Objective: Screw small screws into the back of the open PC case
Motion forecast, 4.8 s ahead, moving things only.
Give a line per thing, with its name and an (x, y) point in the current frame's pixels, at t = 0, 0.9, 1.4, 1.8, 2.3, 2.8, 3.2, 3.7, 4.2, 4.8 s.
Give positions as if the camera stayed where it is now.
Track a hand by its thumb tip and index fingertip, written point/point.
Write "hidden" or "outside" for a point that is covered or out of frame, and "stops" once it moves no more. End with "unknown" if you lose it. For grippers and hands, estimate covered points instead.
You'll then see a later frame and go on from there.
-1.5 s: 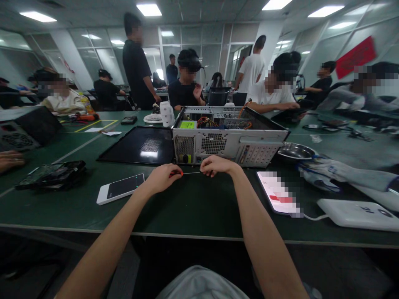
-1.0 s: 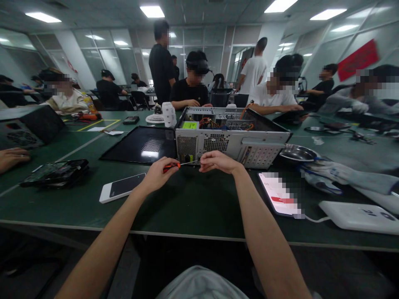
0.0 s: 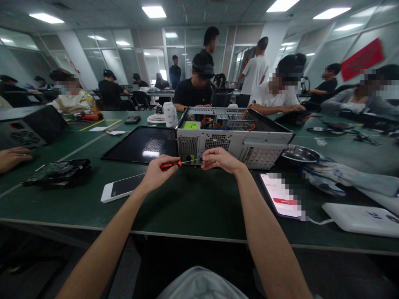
orange and black screwdriver: (180, 164) (171, 168) (172, 171) (173, 170) (172, 170) (167, 171) (166, 171) (167, 169) (167, 169) (173, 170)
left hand: (177, 167)/(179, 160) (171, 172)/(175, 167) (170, 177)/(177, 175) (170, 177)/(177, 175) (177, 175)/(169, 162) (165, 175)/(165, 171) (163, 175)/(163, 171) (165, 173)/(165, 169) (165, 173)/(165, 169) (172, 180)/(177, 172)
right hand: (201, 160)/(204, 159) (189, 155)/(189, 156) (186, 158)/(185, 157) (186, 154)/(184, 156) (184, 158)/(186, 158) (179, 163)/(177, 166) (190, 157)/(188, 165) (203, 146)/(210, 154) (205, 145)/(212, 152) (205, 140)/(211, 150)

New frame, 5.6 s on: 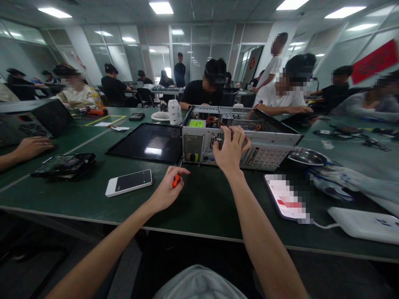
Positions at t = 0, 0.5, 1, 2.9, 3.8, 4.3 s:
left hand: (180, 181)/(188, 174) (178, 174)/(173, 166) (175, 173)/(176, 169) unknown
right hand: (219, 142)/(221, 128) (220, 143)/(220, 128) (220, 143)/(221, 129) (220, 144)/(221, 128) (220, 144)/(221, 128) (190, 154)/(191, 159)

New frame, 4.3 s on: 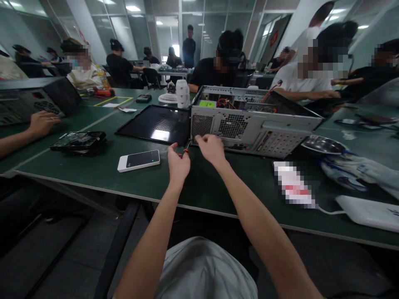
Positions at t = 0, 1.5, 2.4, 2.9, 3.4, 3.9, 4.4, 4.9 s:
orange and black screwdriver: hidden (180, 158) (185, 155) (187, 157) (190, 158) (183, 157) (184, 150) (185, 151)
right hand: (198, 137)/(199, 142) (181, 152)/(182, 153) (246, 115)/(249, 109) stops

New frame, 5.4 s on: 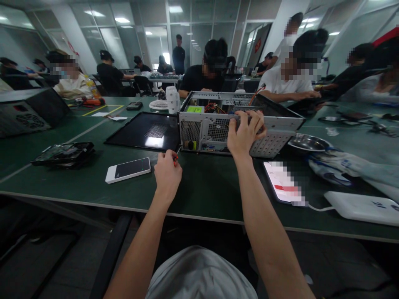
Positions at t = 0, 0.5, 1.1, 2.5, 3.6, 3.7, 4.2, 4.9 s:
left hand: (175, 161)/(176, 156) (176, 160)/(174, 153) (176, 156)/(177, 153) (176, 160)/(170, 136) (171, 166)/(171, 161) (170, 167)/(171, 161) (175, 158)/(179, 157) (173, 161)/(172, 156)
right hand: (235, 120)/(235, 114) (235, 120)/(234, 114) (235, 120)/(235, 114) (171, 151)/(177, 161) (205, 122)/(202, 135) (218, 117)/(213, 129) (228, 122)/(230, 113) (229, 121)/(229, 113)

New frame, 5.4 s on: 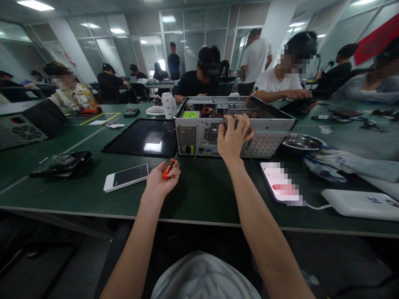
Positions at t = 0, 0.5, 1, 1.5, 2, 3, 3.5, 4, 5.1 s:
orange and black screwdriver: (171, 165) (174, 162) (174, 158) (172, 165) (173, 163) (172, 162) (175, 158) (173, 163) (172, 167)
left hand: (168, 165)/(173, 160) (174, 162)/(179, 168) (177, 162)/(176, 162) (170, 165)/(177, 159) (172, 162)/(177, 164) (170, 168)/(171, 161) (174, 164)/(172, 160) (175, 164)/(172, 161) (172, 159)/(176, 160)
right hand: (224, 126)/(224, 118) (224, 126)/(224, 118) (224, 126)/(224, 118) (224, 126)/(223, 118) (224, 125)/(223, 118) (224, 128)/(224, 118) (224, 129)/(224, 118) (224, 129)/(224, 118) (179, 152)/(178, 158)

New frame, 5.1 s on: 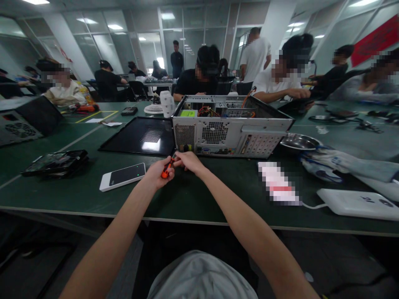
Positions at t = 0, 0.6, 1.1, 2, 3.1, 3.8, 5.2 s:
left hand: (170, 158)/(173, 159) (171, 172)/(162, 171) (159, 163)/(164, 167) (169, 174)/(165, 170) (160, 166)/(161, 166) (164, 167)/(162, 164) (165, 170)/(163, 167)
right hand: (177, 150)/(176, 157) (170, 155)/(169, 156) (170, 155)/(170, 158) (162, 161)/(168, 161) stops

